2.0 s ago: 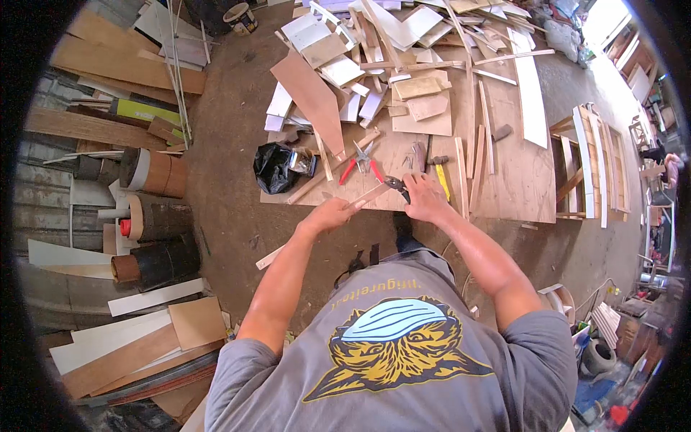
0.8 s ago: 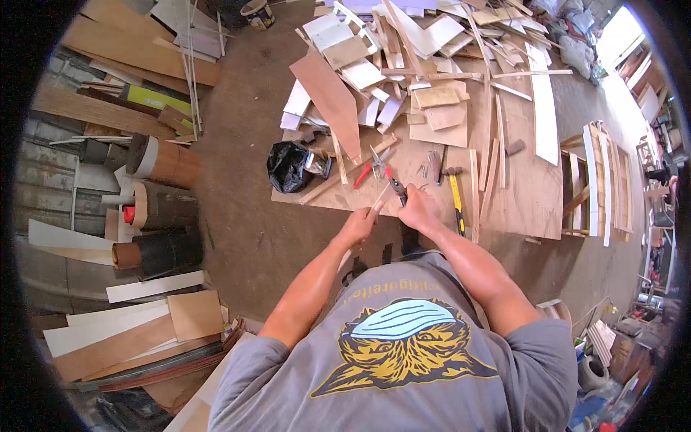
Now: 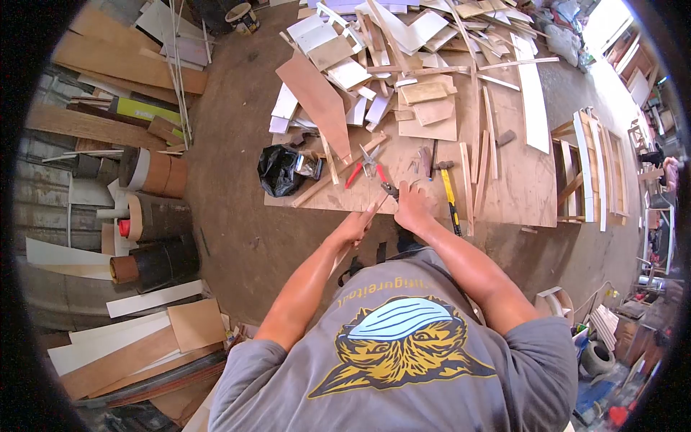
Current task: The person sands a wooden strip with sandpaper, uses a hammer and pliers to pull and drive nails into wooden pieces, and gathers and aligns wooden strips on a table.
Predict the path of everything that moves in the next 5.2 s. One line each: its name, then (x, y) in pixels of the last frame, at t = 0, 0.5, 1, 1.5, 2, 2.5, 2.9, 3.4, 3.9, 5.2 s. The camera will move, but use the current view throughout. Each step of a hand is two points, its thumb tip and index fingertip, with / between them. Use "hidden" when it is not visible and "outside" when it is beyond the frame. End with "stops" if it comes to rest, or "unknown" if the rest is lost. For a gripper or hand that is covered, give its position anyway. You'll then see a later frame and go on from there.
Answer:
thin wooden strip: (355, 233) (360, 231) (359, 244) (360, 244) (357, 243) (352, 245) (351, 241) (356, 229) (344, 214) (316, 206)
black-handled pliers: (393, 192) (394, 193) (391, 202) (390, 199) (392, 199) (388, 199) (393, 194) (423, 180) (404, 172) (407, 200)
left hand: (373, 206)/(366, 229) (375, 209)/(368, 228) (381, 212)/(376, 227) (381, 210)/(374, 217) (381, 204)/(376, 222) (379, 206)/(369, 223) (375, 198)/(370, 215) (377, 179)/(376, 195) (383, 178)/(372, 199) (376, 204)/(345, 209)
right hand: (404, 208)/(406, 190) (404, 205)/(403, 194) (401, 214)/(400, 203) (400, 207)/(400, 201) (406, 205)/(405, 193) (399, 207)/(400, 199) (401, 204)/(403, 197) (414, 187)/(413, 187) (415, 180)/(408, 162) (419, 200)/(415, 193)

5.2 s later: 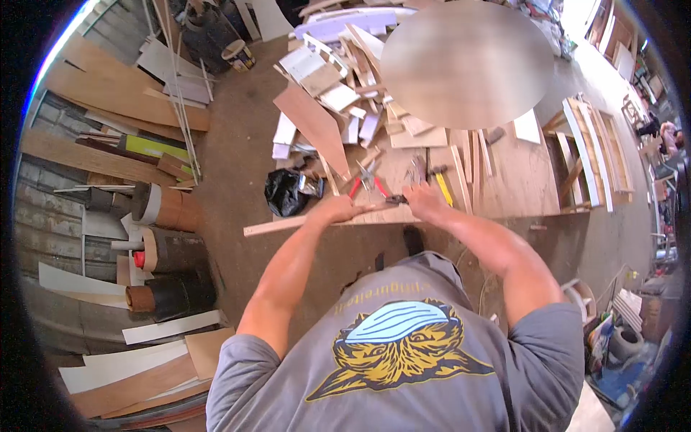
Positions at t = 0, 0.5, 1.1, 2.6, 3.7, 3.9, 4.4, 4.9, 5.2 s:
thin wooden strip: (318, 217) (333, 210) (325, 193) (367, 193) (376, 212) (368, 231) (358, 269) stops
black-handled pliers: (399, 200) (407, 185) (404, 204) (412, 192) (382, 168) stops
yellow-handled hammer: (444, 189) (444, 189) (444, 189) (444, 189) (444, 189) (444, 189) (444, 193) (450, 191) (420, 218)
left hand: (372, 208)/(346, 218) (387, 192)/(361, 210) (384, 199)/(356, 201) (401, 220)/(385, 211) (378, 223)/(369, 205) (367, 234)/(367, 236) (352, 277)/(350, 285) (357, 271)/(352, 281) (356, 271)/(353, 284)
right hand: (414, 201)/(409, 196) (423, 186)/(418, 180) (416, 197)/(414, 192) (413, 186)/(414, 187) (376, 196)/(376, 197) (369, 218)/(370, 223) (441, 206)/(455, 199) (449, 201)/(456, 198) (426, 232)/(428, 230)

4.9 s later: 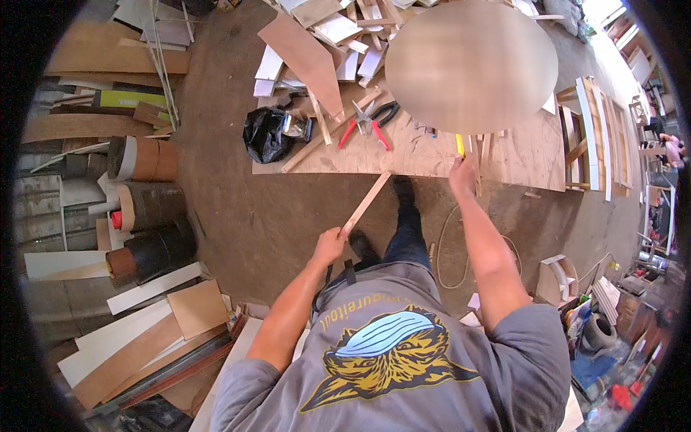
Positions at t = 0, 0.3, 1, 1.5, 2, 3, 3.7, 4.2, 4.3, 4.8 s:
thin wooden strip: (349, 227) (348, 227) (349, 230) (349, 229) (348, 227) (348, 200) (349, 178) (341, 183) (338, 181) (351, 170)
black-handled pliers: (381, 113) (381, 113) (381, 113) (381, 113) (381, 113) (381, 113) (387, 113) (390, 114) (393, 115) (394, 142)
yellow-handled hammer: (460, 147) (427, 174) (414, 184) (404, 193) (404, 186) (462, 132) (450, 130) stops
left hand: (348, 228)/(342, 239) (347, 228)/(343, 242) (349, 228)/(344, 243) (349, 227)/(345, 241) (348, 225)/(343, 241) (348, 209)/(341, 207) (347, 180)/(349, 178) (340, 186)/(345, 187) (337, 183)/(345, 186) (350, 170)/(354, 188)
right hand: (457, 158)/(464, 155) (430, 190)/(432, 188) (415, 202)/(419, 190) (412, 211)/(416, 198) (407, 206)/(412, 191) (461, 153)/(468, 138) (392, 108)/(405, 98) (383, 104)/(404, 105) (385, 106)/(391, 112) (393, 143)/(391, 141)

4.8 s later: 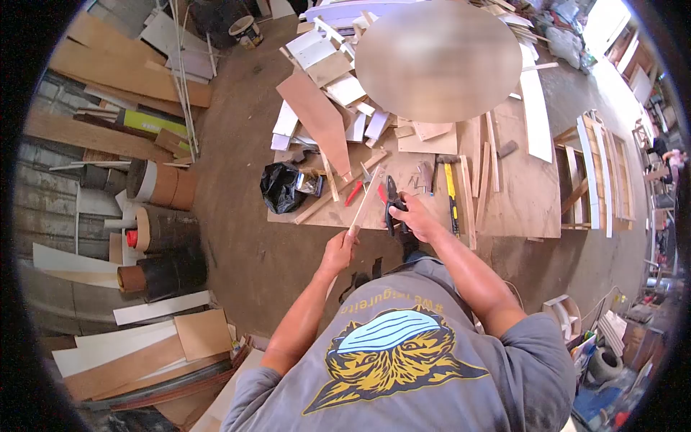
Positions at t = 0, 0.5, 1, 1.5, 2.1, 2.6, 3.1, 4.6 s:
thin wooden strip: (353, 229) (358, 237) (357, 237) (353, 237) (357, 241) (360, 244) (353, 259) (356, 225)
black-handled pliers: (394, 203) (411, 212) (408, 211) (411, 210) (412, 212) (413, 217) (402, 207) (385, 212)
left hand: (352, 230)/(356, 245) (358, 238)/(359, 253) (357, 238)/(355, 247) (352, 239)/(344, 249) (360, 243)/(349, 255) (362, 243)/(351, 259) (372, 224)/(378, 241) (367, 209)/(364, 225)
right hand: (390, 208)/(389, 205) (406, 222)/(406, 219) (405, 222)/(404, 223) (408, 234)/(416, 216) (421, 229)/(422, 215) (423, 236)/(423, 226) (415, 225)/(414, 207) (397, 232)/(398, 221)

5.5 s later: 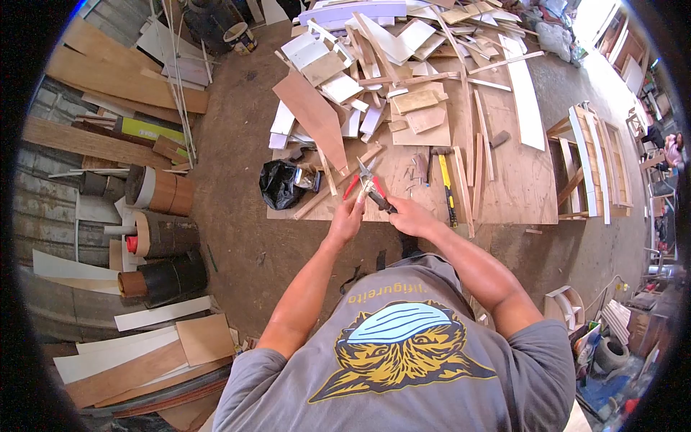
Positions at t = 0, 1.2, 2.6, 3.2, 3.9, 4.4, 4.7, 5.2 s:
thin wooden strip: (354, 213) (350, 221) (318, 241) (305, 237) (302, 236) (317, 246) (325, 249) (353, 245)
black-handled pliers: (381, 201) (396, 217) (391, 220) (389, 224) (389, 223) (388, 214) (389, 211) (393, 209)
left hand: (361, 196)/(361, 213) (365, 198)/(363, 220) (367, 221)/(361, 217) (356, 225)/(355, 221) (351, 229)/(351, 224) (364, 218)/(359, 215) (371, 222)/(365, 220) (386, 219)/(385, 223)
right hand: (391, 218)/(389, 204) (399, 224)/(390, 215) (388, 215)/(381, 222) (389, 229)/(394, 229) (386, 230)/(396, 234) (381, 226)/(387, 216) (391, 223)/(400, 211) (400, 221)/(401, 206)

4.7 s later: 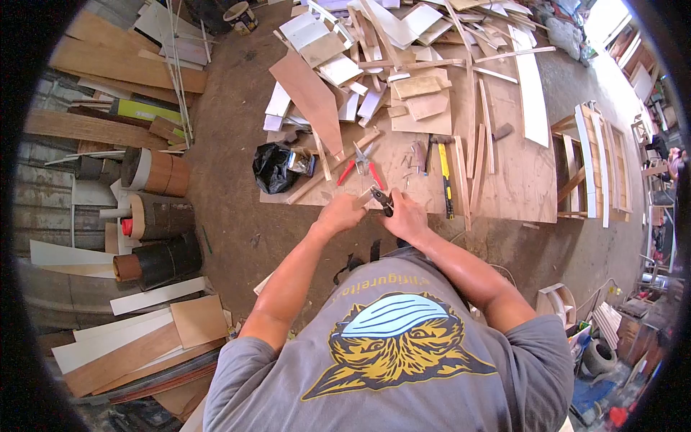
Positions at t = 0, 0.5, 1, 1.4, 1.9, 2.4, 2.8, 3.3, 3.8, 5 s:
thin wooden strip: (316, 238) (345, 235) (348, 236) (348, 237) (314, 242) (308, 239) (304, 234) (305, 233) (312, 238) (354, 210)
black-handled pliers: (383, 201) (388, 199) (389, 206) (385, 210) (391, 212) (389, 212) (384, 210) (386, 201) (387, 200) (412, 177)
left hand: (365, 211)/(358, 209) (379, 210)/(379, 213) (378, 227)/(367, 224) (377, 222)/(367, 223) (374, 223)/(368, 225) (373, 214)/(366, 222) (373, 216)/(357, 223) (373, 205)/(365, 218) (373, 204)/(369, 220) (372, 184)/(375, 195)
right hand: (385, 214)/(395, 202) (394, 212)/(396, 196) (400, 220)/(401, 211) (399, 221)/(399, 213) (404, 216)/(400, 206) (407, 219)/(405, 213) (399, 218)/(398, 213) (405, 205)/(398, 190) (402, 202)/(397, 191) (409, 179)/(410, 180)

